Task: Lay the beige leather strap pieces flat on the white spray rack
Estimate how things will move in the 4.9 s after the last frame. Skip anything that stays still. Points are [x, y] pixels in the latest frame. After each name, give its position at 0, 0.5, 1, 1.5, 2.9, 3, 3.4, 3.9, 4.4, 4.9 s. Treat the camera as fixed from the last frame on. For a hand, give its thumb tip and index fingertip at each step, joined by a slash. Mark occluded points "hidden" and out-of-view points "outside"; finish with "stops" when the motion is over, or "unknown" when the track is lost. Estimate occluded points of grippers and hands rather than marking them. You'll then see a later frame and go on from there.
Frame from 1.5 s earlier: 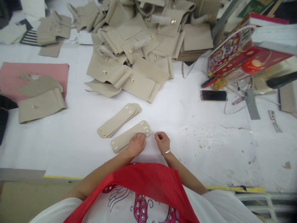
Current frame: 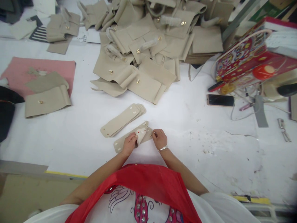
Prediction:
beige leather strap piece: [131, 137] [132, 136] [138, 140] stops
beige leather strap piece: [120, 120] [120, 120] [123, 119] [121, 119] [151, 126] stops
left hand: [137, 136]/[138, 139] [141, 139]/[142, 143] [126, 122]/[120, 113] [123, 120]/[120, 113] [164, 137]/[167, 126] [166, 137]/[169, 128] [165, 137]/[168, 127] [165, 137]/[168, 127] [167, 133]/[167, 125] [165, 127]/[166, 124]
right hand: [153, 132]/[152, 133] [160, 130]/[159, 131] [164, 127]/[165, 128] [164, 128]/[165, 128] [184, 126]/[184, 126] [182, 126]/[182, 127] [174, 127]/[172, 127] [173, 126]/[171, 127] [179, 127]/[178, 128] [171, 132]/[170, 132]

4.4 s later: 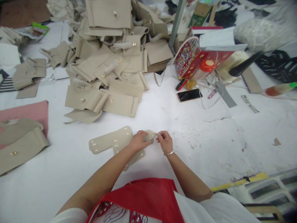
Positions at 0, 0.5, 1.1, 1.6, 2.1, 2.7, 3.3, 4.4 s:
beige leather strap piece: [110, 139] [110, 139] [110, 139] [110, 139] [110, 139] [110, 139] [117, 137] [110, 140]
left hand: [149, 142]/[148, 134] [145, 137]/[146, 134] [134, 164]/[133, 150] [146, 142]/[149, 138] [147, 142]/[149, 138] [144, 139]/[144, 132] [126, 130]/[124, 133] [145, 141]/[143, 134]
right hand: [157, 133]/[158, 134] [150, 141]/[150, 141] [150, 138]/[151, 139] [154, 135]/[154, 136] [153, 135]/[153, 136] [153, 142]/[153, 143] [147, 144]/[148, 145] [153, 139]/[153, 140]

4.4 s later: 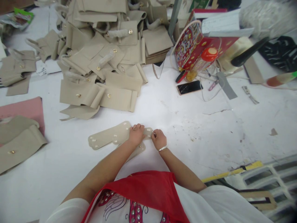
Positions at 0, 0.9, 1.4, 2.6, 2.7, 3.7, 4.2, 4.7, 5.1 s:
beige leather strap piece: [132, 139] [116, 156] hidden hidden hidden hidden hidden hidden hidden
beige leather strap piece: [110, 136] [115, 129] [121, 150] [116, 153] stops
beige leather strap piece: hidden [108, 139] [108, 139] [105, 136] [105, 135] [105, 133] [101, 135] [99, 138] [100, 140]
left hand: [145, 135]/[142, 129] [119, 121]/[117, 122] [124, 151]/[122, 140] [120, 127]/[117, 127] [123, 126]/[118, 127] [122, 126]/[117, 128] [116, 128]/[112, 129] [110, 130]/[109, 132] [111, 133]/[109, 135]
right hand: [153, 133]/[153, 134] [160, 131]/[161, 132] [158, 132]/[160, 132] [131, 122]/[132, 122] [130, 123]/[130, 123] [132, 122]/[131, 124] [124, 131]/[124, 131] [124, 128]/[126, 128] [126, 127]/[126, 128]

